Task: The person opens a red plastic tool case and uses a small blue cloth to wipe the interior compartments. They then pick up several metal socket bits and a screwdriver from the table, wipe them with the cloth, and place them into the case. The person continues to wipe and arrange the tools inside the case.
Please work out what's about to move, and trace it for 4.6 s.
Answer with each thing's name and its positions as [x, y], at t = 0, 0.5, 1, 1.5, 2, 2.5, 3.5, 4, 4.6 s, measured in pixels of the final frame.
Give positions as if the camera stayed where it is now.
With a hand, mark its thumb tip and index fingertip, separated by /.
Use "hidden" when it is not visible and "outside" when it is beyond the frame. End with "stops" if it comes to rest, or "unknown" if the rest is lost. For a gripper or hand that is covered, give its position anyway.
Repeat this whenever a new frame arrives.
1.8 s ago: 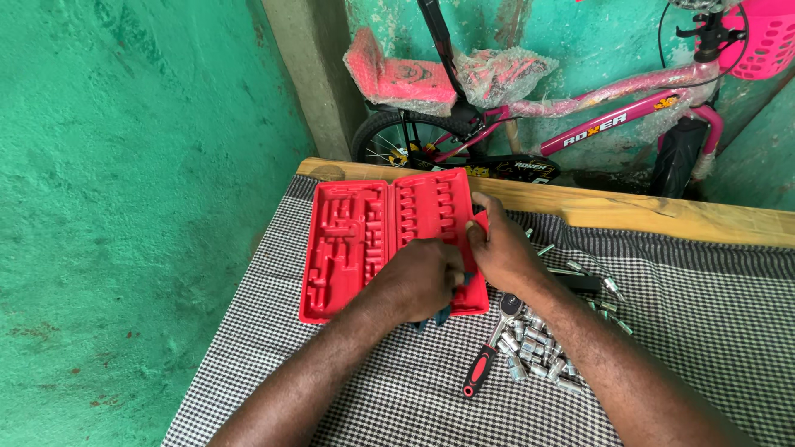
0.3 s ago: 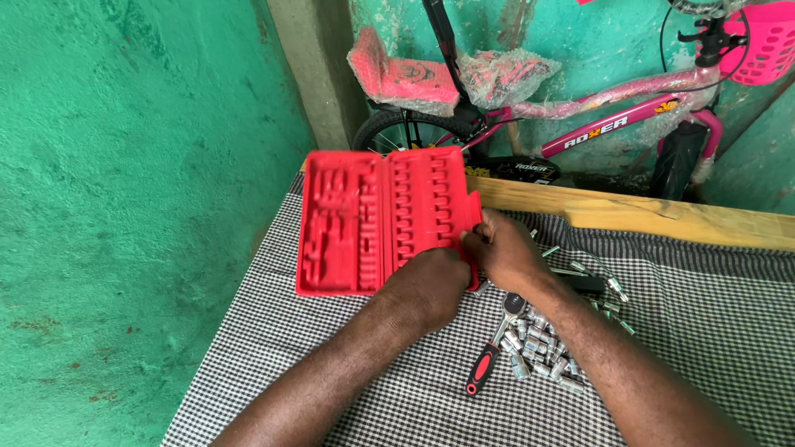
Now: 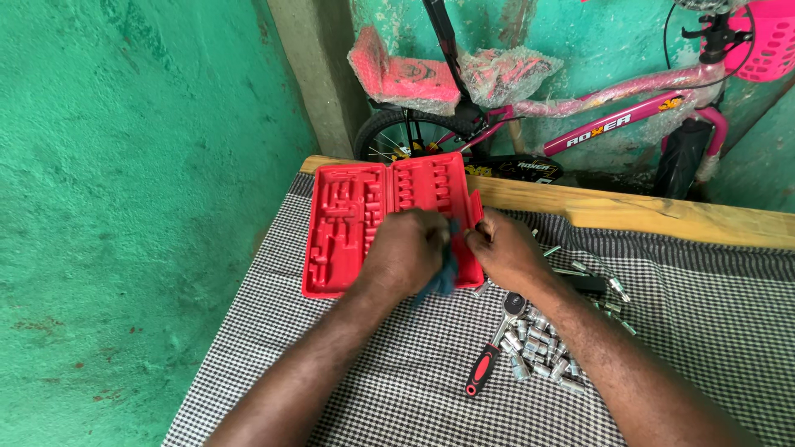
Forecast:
red plastic tool case: [390, 228] [387, 228] [380, 240] [373, 242] [374, 253] [393, 247] [395, 244] [394, 249] [392, 254]
small blue cloth: [442, 271] [474, 269] [463, 253] [454, 215] [429, 200] [434, 238] [428, 252] [433, 258] [429, 242]
left hand: [440, 233]/[445, 233] [449, 286]/[470, 268] [460, 249]/[463, 231] [453, 236]/[458, 222] [421, 215]/[425, 196] [445, 254]/[442, 242] [428, 247]/[426, 238] [430, 252]/[424, 240] [426, 251]/[426, 233]
right hand: [471, 235]/[468, 227] [473, 225]/[466, 229] [475, 227]/[464, 237] [461, 239]/[466, 251] [461, 240]/[464, 250] [465, 236]/[473, 227] [466, 234]/[470, 217] [454, 246]/[468, 205] [428, 284]/[435, 222]

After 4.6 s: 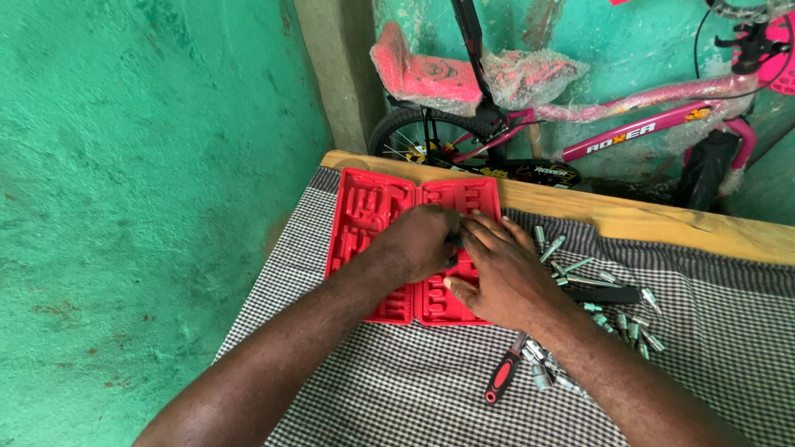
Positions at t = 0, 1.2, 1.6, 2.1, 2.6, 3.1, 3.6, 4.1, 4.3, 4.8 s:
small blue cloth: [453, 241] [438, 204] [431, 197] [437, 195] [446, 208] [439, 196] [436, 205] [435, 209] [435, 211] [433, 216]
left hand: [449, 250]/[450, 232] [426, 210]/[435, 193] [430, 204]/[434, 194] [424, 214]/[424, 197] [442, 215]/[443, 201] [432, 212]/[420, 200] [437, 209]/[439, 198] [434, 224]/[425, 212] [436, 217]/[429, 215] [439, 215]/[434, 212]
right hand: [450, 283]/[460, 221] [458, 277]/[449, 228] stops

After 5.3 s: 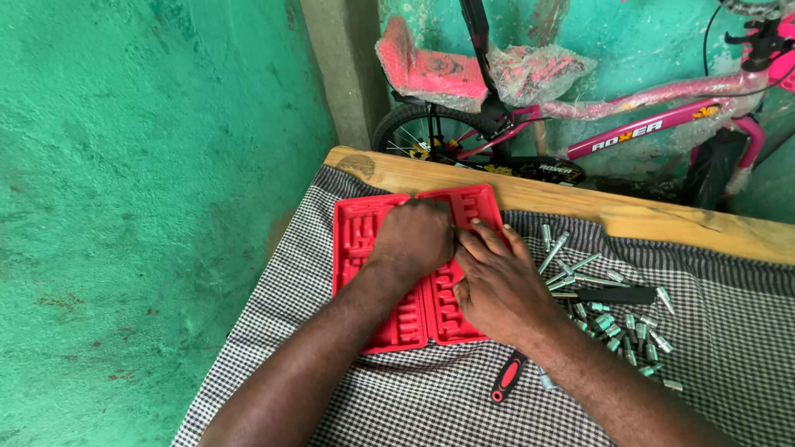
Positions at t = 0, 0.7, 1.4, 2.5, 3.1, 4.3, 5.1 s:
red plastic tool case: [422, 267] [429, 260] [431, 257] [430, 256] [434, 251] stops
small blue cloth: [445, 223] [453, 231] [436, 228] hidden [450, 264] hidden hidden
left hand: [445, 231]/[434, 226] [450, 244]/[446, 232] [445, 231]/[443, 229] [448, 272]/[449, 257] [455, 273]/[457, 269] [455, 286]/[446, 283] [441, 306]/[447, 299]
right hand: [459, 284]/[452, 236] [466, 276]/[469, 235] [466, 276]/[467, 229] [471, 272]/[473, 228] [472, 271]/[477, 228] [459, 272]/[469, 227] [462, 271]/[472, 229]

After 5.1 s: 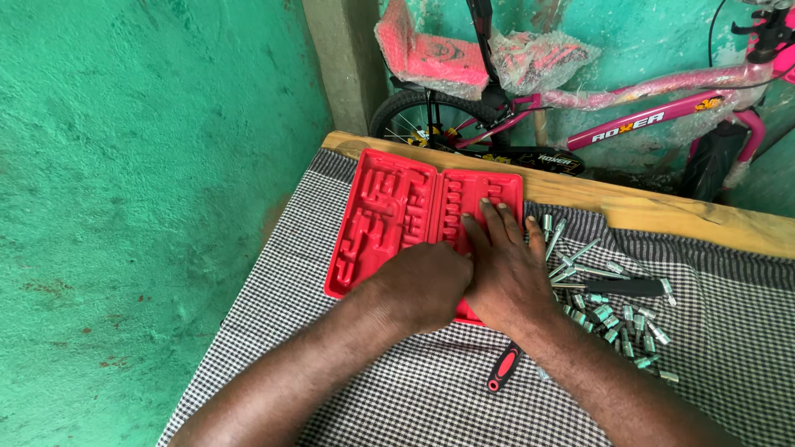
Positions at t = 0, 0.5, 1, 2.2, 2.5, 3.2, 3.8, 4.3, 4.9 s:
small blue cloth: hidden hidden hidden [416, 193] [418, 200] [416, 182] [414, 164] [428, 177] [405, 181]
left hand: [440, 296]/[446, 289] [432, 307]/[439, 308] [438, 253]/[443, 249] [420, 201]/[415, 188] [417, 208]/[424, 197] [413, 260]/[417, 250] [409, 180]/[412, 163] [420, 197]/[416, 180] [402, 192]/[410, 178]
right hand: [461, 261]/[472, 218] [464, 258]/[471, 216] [467, 261]/[465, 214] [466, 270]/[447, 222] [440, 250]/[447, 218] [426, 241]/[440, 195] [425, 237]/[432, 199] stops

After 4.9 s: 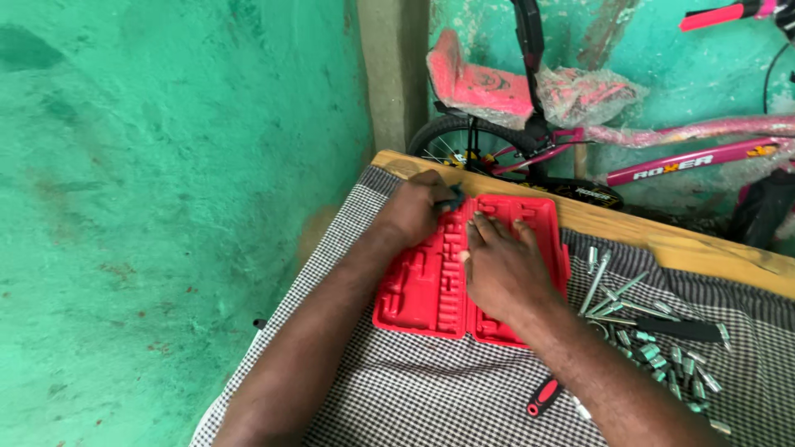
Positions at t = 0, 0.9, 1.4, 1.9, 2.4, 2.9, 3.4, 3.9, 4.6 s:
small blue cloth: [450, 200] [428, 200] [418, 191] [417, 212] [435, 216] [404, 237] [395, 229] [396, 257] [401, 240]
left hand: [446, 210]/[454, 197] [426, 205]/[427, 195] [420, 199]/[418, 183] [424, 218]/[421, 203] [429, 223]/[440, 210] [419, 242]/[426, 222] [402, 207]/[403, 194] [403, 218]/[404, 211] [405, 203]/[407, 191]
right hand: [464, 259]/[475, 222] [453, 252]/[454, 207] [453, 251]/[452, 206] [452, 251]/[450, 206] [452, 249]/[453, 209] [452, 251]/[446, 208] stops

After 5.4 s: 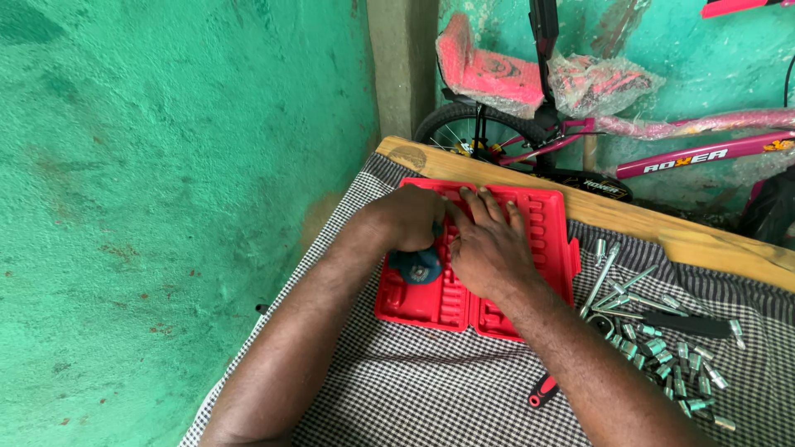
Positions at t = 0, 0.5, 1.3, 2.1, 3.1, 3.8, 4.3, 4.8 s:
red plastic tool case: [473, 258] [472, 258] [491, 244] [503, 231] stops
small blue cloth: [416, 262] [414, 256] [428, 203] [458, 214] hidden [451, 300] [453, 281] [429, 216]
left hand: [423, 235]/[439, 225] [430, 226]/[427, 219] [421, 216]/[410, 194] [442, 228]/[445, 204] [445, 299]/[448, 298] [440, 299]/[445, 294] [447, 295]/[449, 286] [422, 234]/[419, 224]
right hand: [456, 240]/[454, 197] [455, 239]/[451, 197] [479, 236]/[487, 193] [466, 250]/[471, 212] [475, 244]/[464, 204] [466, 243]/[464, 213] stops

